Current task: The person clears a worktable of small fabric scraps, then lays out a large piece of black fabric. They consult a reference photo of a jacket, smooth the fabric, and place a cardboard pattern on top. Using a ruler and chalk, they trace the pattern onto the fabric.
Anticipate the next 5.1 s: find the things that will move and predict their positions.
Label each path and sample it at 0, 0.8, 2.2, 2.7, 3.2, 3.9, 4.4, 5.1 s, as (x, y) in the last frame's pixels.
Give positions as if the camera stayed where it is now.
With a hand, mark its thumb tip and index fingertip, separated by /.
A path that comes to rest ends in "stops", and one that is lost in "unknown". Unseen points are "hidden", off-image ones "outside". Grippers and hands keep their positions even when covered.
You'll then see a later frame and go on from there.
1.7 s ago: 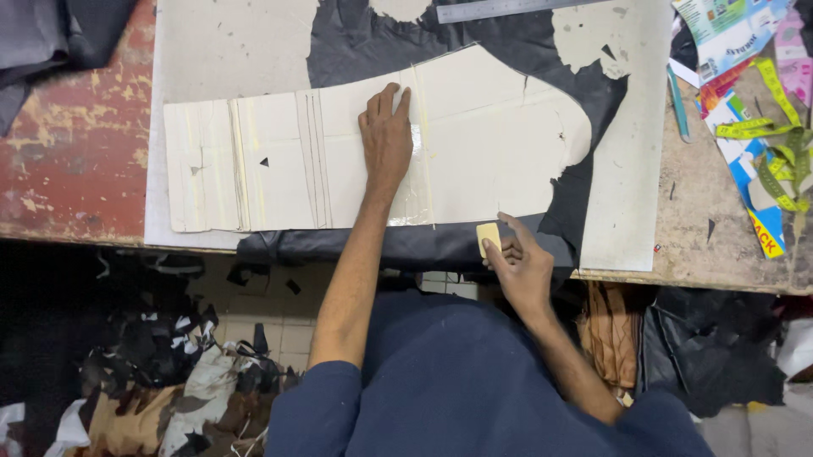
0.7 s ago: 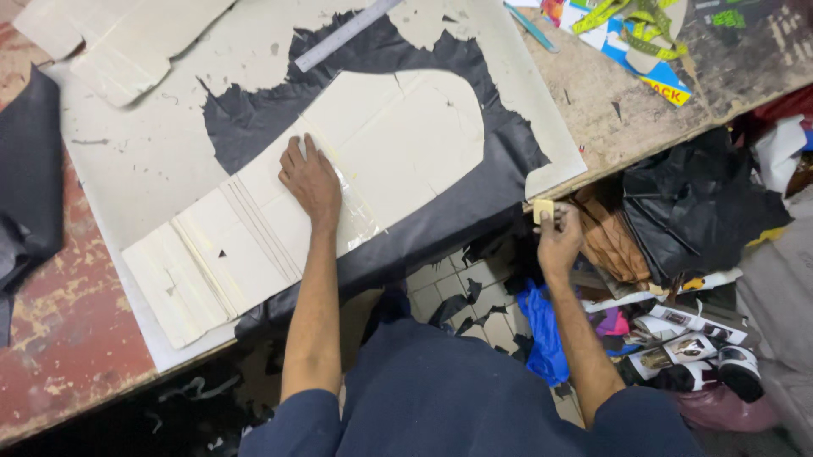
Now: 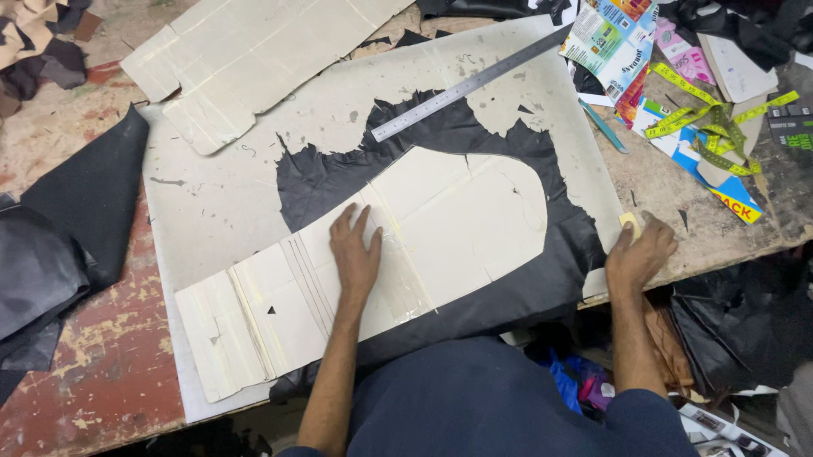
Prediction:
yellow tailor's chalk: (629, 222) (628, 227) (628, 227) (628, 227) (628, 227) (572, 186) (531, 156) (530, 157)
left hand: (379, 233)/(364, 207) (342, 253)/(299, 218) (476, 233)/(483, 213) (471, 229)/(470, 201) (511, 248)/(499, 210) (518, 251)/(510, 212) (530, 265)/(513, 213) (526, 258)/(512, 211)
right hand: (621, 225)/(635, 214) (565, 280)/(565, 263) (501, 262)/(512, 245) (506, 248)/(528, 222) (578, 231)/(593, 209) (603, 169)/(604, 158) (526, 158)/(523, 141) (525, 163)/(521, 142)

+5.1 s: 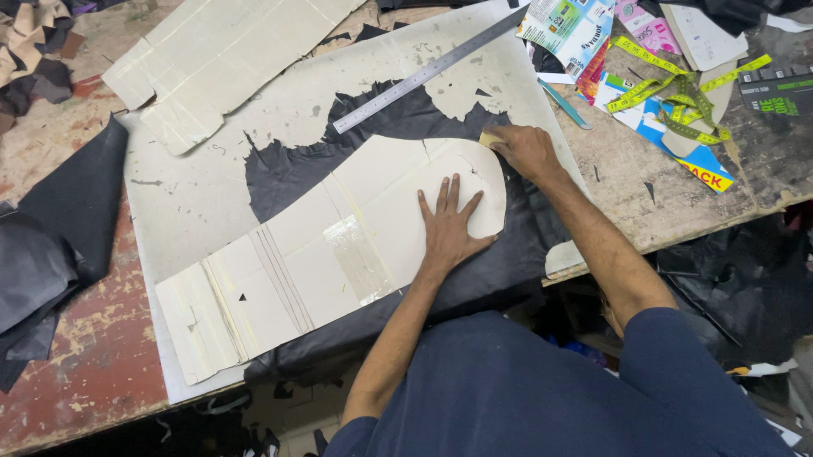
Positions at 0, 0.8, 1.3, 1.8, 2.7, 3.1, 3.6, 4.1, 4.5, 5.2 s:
cardboard sleeve pattern with rounded end: (340, 246) (340, 246) (340, 246) (340, 246) (340, 246) (340, 246) (340, 246) (346, 247) (145, 173) (123, 151)
yellow tailor's chalk: (489, 138) (490, 138) (497, 150) (506, 231) hidden hidden (559, 199) (609, 186) (619, 195) (619, 195)
large black leather piece: (464, 279) (464, 279) (464, 279) (464, 279) (464, 279) (464, 279) (464, 279) (464, 279) (464, 279) (391, 217)
left hand: (496, 239)/(480, 194) (496, 239)/(479, 192) (492, 230)/(483, 192) (493, 231)/(484, 191) (370, 278)/(369, 263) (374, 278)/(370, 265) (370, 281)/(363, 263) (295, 254)/(254, 215) (73, 193)/(53, 179) (290, 152)/(265, 144)
right hand: (486, 144)/(481, 124) (489, 144)/(481, 123) (494, 158)/(492, 136) (501, 236)/(512, 219) (436, 272)/(425, 265) (407, 277)/(389, 278) (569, 196)/(558, 190) (600, 192)/(606, 169) (557, 163)/(562, 146) (502, 121)/(509, 118)

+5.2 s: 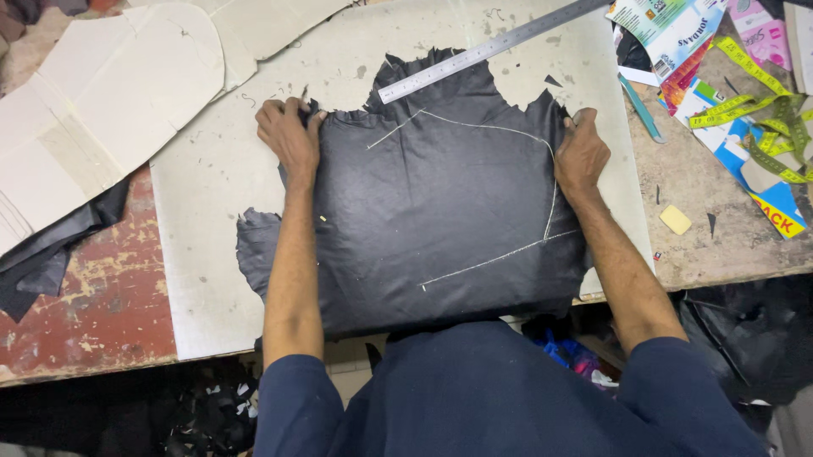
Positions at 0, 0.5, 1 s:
large black leather piece: (426, 203) (411, 175) (412, 169)
left hand: (326, 112)/(300, 99) (274, 62)/(264, 72) (291, 70)/(274, 57)
right hand: (568, 116)/(577, 114) (559, 42)/(570, 36) (465, 116)/(495, 68)

